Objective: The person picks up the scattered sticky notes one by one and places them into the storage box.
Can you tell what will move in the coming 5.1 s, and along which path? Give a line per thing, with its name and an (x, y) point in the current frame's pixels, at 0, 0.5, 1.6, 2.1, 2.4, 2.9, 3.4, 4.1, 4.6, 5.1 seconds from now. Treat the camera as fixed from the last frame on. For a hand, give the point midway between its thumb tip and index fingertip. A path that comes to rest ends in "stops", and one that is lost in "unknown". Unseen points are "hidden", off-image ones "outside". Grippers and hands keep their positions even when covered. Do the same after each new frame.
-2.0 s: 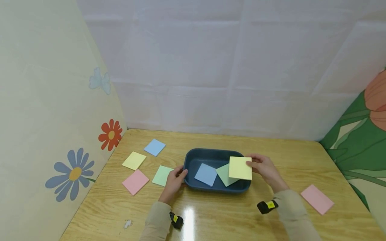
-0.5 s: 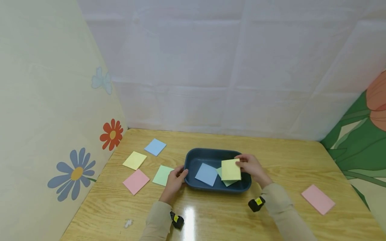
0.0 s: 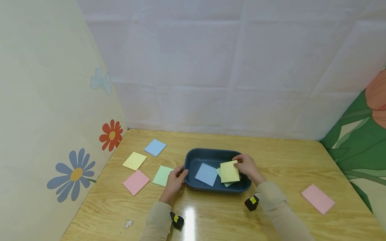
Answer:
right hand: (237, 164) (237, 164) (238, 166) (245, 164) (248, 163) (253, 164) (260, 165) (267, 169) (272, 172) (280, 177)

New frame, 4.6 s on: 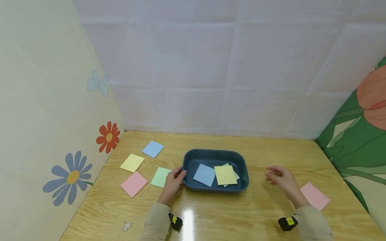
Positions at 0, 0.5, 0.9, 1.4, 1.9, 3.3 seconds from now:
right hand: (270, 171) (277, 176) (283, 179) (290, 180) (295, 182) (310, 186)

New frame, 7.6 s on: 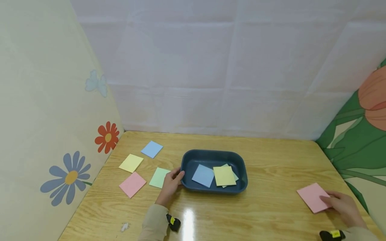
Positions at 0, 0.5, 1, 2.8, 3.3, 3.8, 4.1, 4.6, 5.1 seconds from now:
pink sticky note pad: (315, 197) (314, 195) (313, 193) hidden (300, 177) (290, 174) (285, 173) (276, 170) (270, 169)

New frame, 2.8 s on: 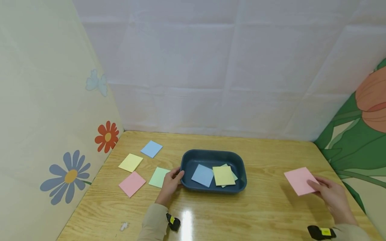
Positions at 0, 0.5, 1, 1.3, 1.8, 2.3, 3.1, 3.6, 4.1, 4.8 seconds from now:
pink sticky note pad: hidden (298, 177) (289, 175) (284, 173) (275, 170) (269, 169) (257, 165) (251, 164) (244, 164) (237, 166)

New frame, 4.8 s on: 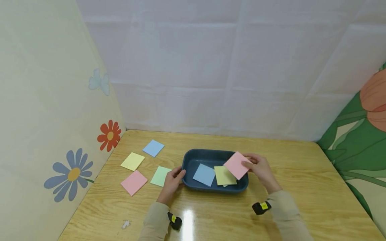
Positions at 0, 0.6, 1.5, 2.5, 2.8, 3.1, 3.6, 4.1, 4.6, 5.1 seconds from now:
pink sticky note pad: (238, 165) (230, 168) (226, 173) stops
left hand: (186, 170) (186, 170) (186, 169) (185, 169) (185, 169) (186, 169) (185, 168) (177, 167) (170, 167) (165, 170)
right hand: (246, 159) (236, 162) (233, 167) (240, 163) (242, 164) (245, 165) (250, 169) (254, 172) (251, 172) (246, 171)

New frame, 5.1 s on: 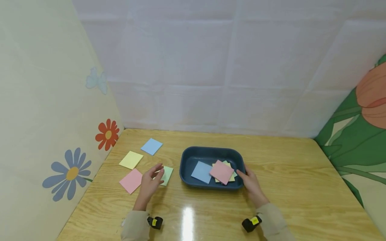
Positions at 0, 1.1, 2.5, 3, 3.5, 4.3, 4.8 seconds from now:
left hand: (163, 168) (156, 168) (159, 176) (159, 177) (159, 176) (158, 173) (157, 171)

